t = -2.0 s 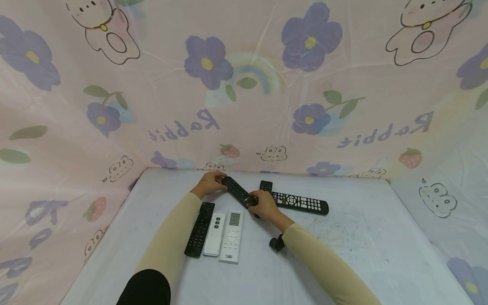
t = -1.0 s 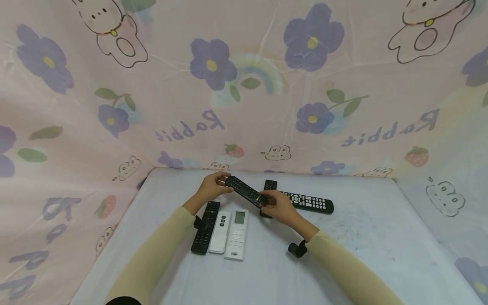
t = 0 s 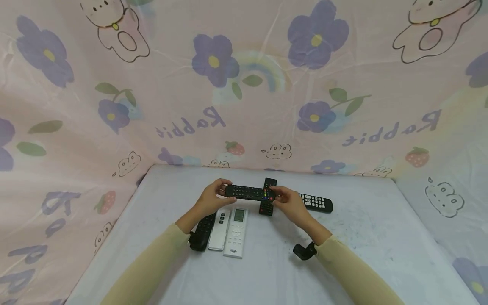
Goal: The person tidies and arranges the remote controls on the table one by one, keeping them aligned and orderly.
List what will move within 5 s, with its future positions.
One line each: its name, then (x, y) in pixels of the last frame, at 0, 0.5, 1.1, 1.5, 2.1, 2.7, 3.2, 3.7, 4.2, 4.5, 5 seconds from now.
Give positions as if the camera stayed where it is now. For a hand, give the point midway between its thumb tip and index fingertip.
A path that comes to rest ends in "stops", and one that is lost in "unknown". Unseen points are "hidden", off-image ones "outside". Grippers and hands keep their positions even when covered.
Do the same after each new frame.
black remote with rounded ends: (249, 193) (250, 205) (253, 221) (253, 226) (253, 229) stops
left hand: (236, 192) (241, 214) (246, 238) (249, 245) (252, 250) (252, 250) (252, 251) (250, 251) (248, 239) (250, 221) (260, 187)
right hand: (274, 196) (275, 197) (266, 205) (261, 208) (259, 211) (259, 211) (258, 211) (258, 211) (260, 208) (268, 207) (276, 211)

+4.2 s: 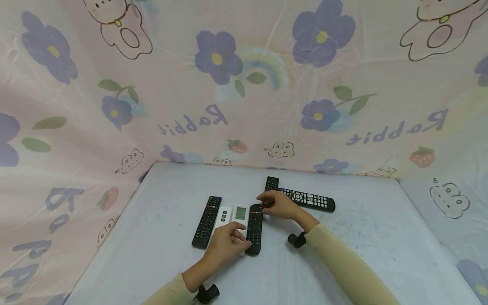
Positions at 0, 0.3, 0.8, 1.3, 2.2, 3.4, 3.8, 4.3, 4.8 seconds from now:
left hand: (250, 237) (252, 219) (262, 186) (267, 176) (271, 180) (270, 179) (270, 177) (268, 178) (265, 178)
right hand: (262, 206) (270, 206) (278, 210) (273, 213) (271, 212) (275, 209) (276, 209) (280, 208) (281, 207)

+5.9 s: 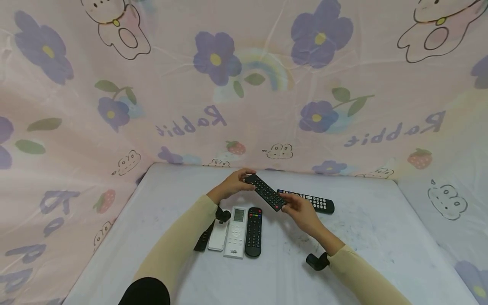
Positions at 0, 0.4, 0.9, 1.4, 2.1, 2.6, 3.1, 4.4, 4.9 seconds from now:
black rectangular remote with dark buttons: (265, 192) (267, 191) (267, 192) (269, 194) (268, 210) (267, 218) (269, 225) (269, 229) (269, 230)
left hand: (258, 181) (257, 182) (253, 186) (254, 194) (261, 222) (264, 236) (268, 245) stops
right hand: (283, 202) (283, 204) (288, 201) (293, 197) (287, 198) (279, 200) (274, 204) (271, 209) (271, 210)

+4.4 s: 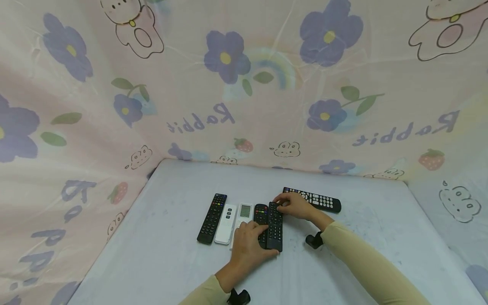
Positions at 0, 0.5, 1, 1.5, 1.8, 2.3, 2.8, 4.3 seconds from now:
left hand: (276, 241) (277, 243) (278, 243) (274, 219) (278, 199) (282, 189) (285, 189) (289, 190)
right hand: (278, 207) (278, 207) (278, 208) (290, 199) (303, 198) (328, 198) (337, 203) (337, 208)

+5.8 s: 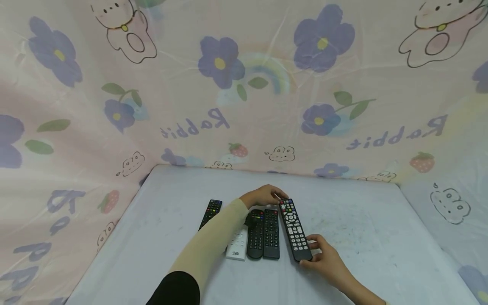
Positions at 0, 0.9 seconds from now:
right hand: (306, 253) (297, 257)

